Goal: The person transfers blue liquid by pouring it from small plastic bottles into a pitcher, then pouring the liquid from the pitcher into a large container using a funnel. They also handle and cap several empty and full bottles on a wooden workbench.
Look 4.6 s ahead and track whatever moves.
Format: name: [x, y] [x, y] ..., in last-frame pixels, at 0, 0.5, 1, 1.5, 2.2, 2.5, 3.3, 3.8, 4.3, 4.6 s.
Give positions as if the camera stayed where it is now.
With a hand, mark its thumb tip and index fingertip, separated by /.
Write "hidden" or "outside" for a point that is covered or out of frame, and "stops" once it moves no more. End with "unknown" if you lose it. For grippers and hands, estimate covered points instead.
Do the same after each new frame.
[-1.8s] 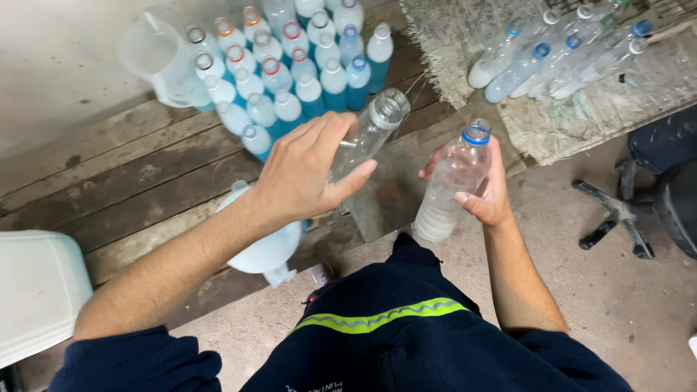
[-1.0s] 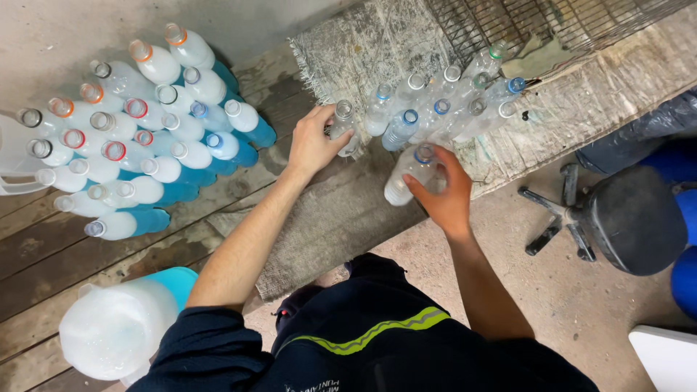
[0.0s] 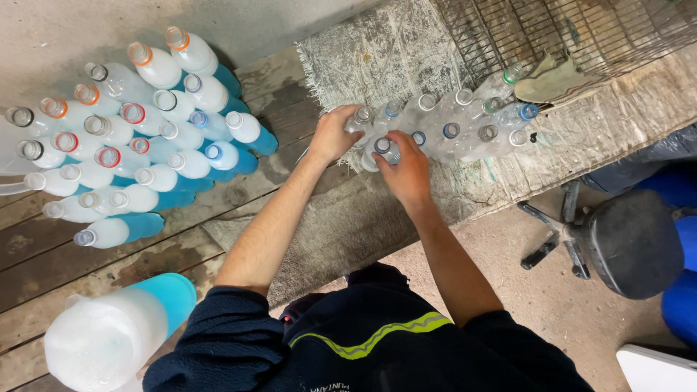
clear plastic bottle with gray neck ring: [120, 231] [120, 231] [120, 231] [120, 231] [131, 225] [128, 240] [220, 276] [233, 255] [173, 290] [97, 335]
left hand: [360, 135]/[364, 111] [360, 140]/[368, 106] [350, 153]/[349, 111] [234, 269]/[224, 245] [129, 210]/[116, 197] [125, 228]/[112, 223] outside/[66, 371] outside outside outside
right hand: [373, 157]/[386, 140] [372, 155]/[390, 128] [375, 162]/[398, 131] [305, 225]/[312, 211] [259, 337]/[262, 327] [277, 336]/[280, 325] [238, 277]/[230, 277] [253, 254]/[249, 247] [181, 289]/[188, 256] [104, 344]/[81, 311]

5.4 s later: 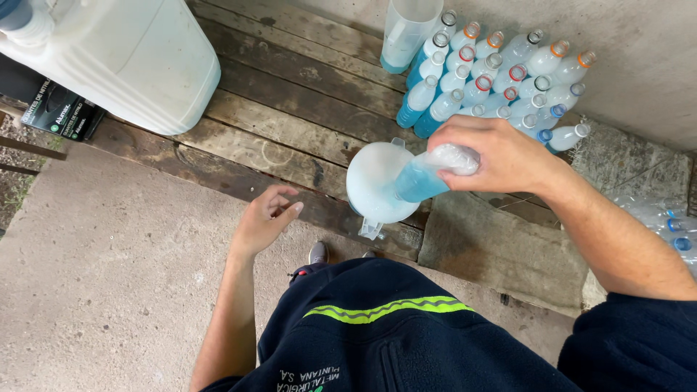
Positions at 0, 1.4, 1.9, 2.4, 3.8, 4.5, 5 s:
clear plastic bottle with gray neck ring: [433, 172] [435, 158] [437, 159] [442, 159] [433, 199] [596, 224] [615, 217]
left hand: [298, 208]/[295, 195] [437, 188]/[426, 146] [438, 191]/[430, 148] [436, 196]/[429, 148] [409, 192]/[448, 137] [614, 210]/[635, 197] [632, 213]/[646, 204]
right hand: [443, 172]/[430, 150] [440, 173]/[441, 130] [437, 177]/[439, 127] [438, 175]/[443, 121] [465, 225]/[453, 209] [560, 276]/[539, 250] [562, 367]/[540, 346]

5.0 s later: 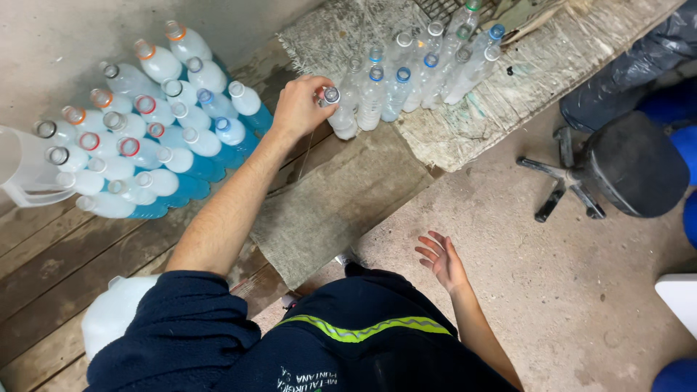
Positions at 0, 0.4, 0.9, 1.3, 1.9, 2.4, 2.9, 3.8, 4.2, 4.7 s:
clear plastic bottle with gray neck ring: [339, 114] [344, 113] [350, 118] [389, 127] [424, 110] [420, 110] stops
large translucent pitcher: [120, 310] [120, 310] [120, 310] [120, 310] [120, 310] [120, 310] [120, 310] [120, 310] [150, 317] [168, 305]
left hand: [333, 107]/[333, 91] [345, 107]/[343, 88] [351, 125]/[348, 97] [394, 123]/[395, 105] [437, 99]/[426, 87] [434, 99]/[419, 90] [416, 110]/[402, 92] outside outside outside
right hand: [448, 236]/[429, 231] [447, 241]/[430, 238] [444, 236]/[426, 233] [449, 249]/[431, 244] [469, 275]/[450, 267] [469, 271]/[451, 264] [462, 257]/[444, 250] [238, 350]/[233, 356] [183, 357]/[183, 343] [212, 328]/[209, 320]

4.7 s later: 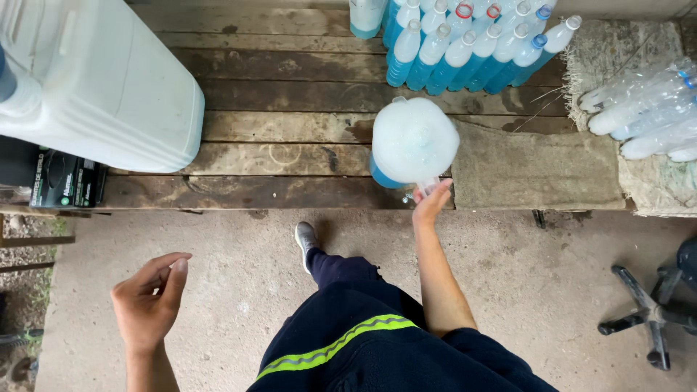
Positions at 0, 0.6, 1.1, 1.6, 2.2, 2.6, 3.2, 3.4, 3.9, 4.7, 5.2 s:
large translucent pitcher: [414, 143] [395, 124] [296, 87] [176, 57] [102, 41] [106, 36] [104, 19] [109, 17] [112, 17] [137, 25] [111, 22]
left hand: [182, 263]/[186, 257] [74, 161]/[81, 158] outside outside outside outside outside outside outside outside outside
right hand: [449, 179]/[424, 178] [457, 168]/[421, 180] [375, 92]/[360, 128] [211, 32]/[225, 78] outside/[128, 61] outside/[123, 21] outside outside outside outside outside

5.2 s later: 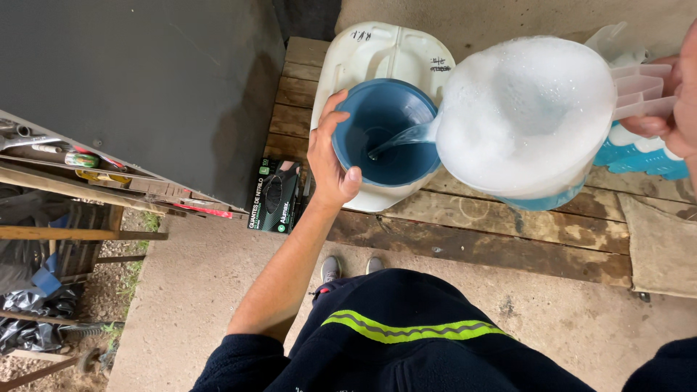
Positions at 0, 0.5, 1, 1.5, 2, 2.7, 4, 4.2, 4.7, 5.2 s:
right hand: [689, 17]/[641, 108] [689, 39]/[600, 73] [623, 117]/[597, 87] [598, 128]/[588, 91] [593, 127]/[585, 89] [592, 126]/[582, 90] [572, 124]/[618, 119] [573, 126]/[633, 113] [573, 127]/[643, 109] [570, 127]/[637, 111]

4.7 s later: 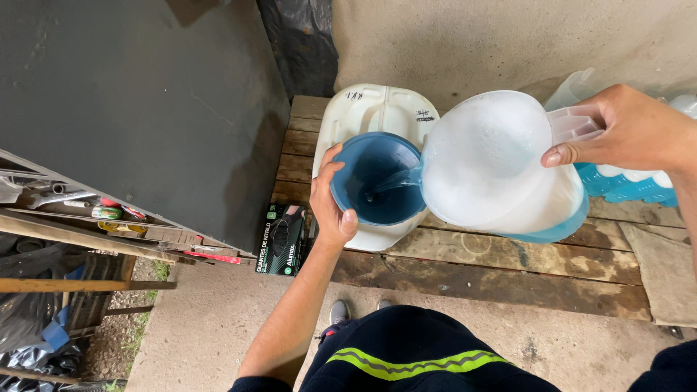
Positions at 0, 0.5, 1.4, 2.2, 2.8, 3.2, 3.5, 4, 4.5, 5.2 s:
right hand: [547, 161]/[605, 143] [545, 161]/[601, 145] [540, 157]/[582, 154] [539, 156]/[592, 150] [538, 155]/[607, 133] [539, 154]/[603, 138] [537, 154]/[601, 139] [535, 152]/[610, 125] [528, 153]/[609, 114] [524, 153]/[605, 115]

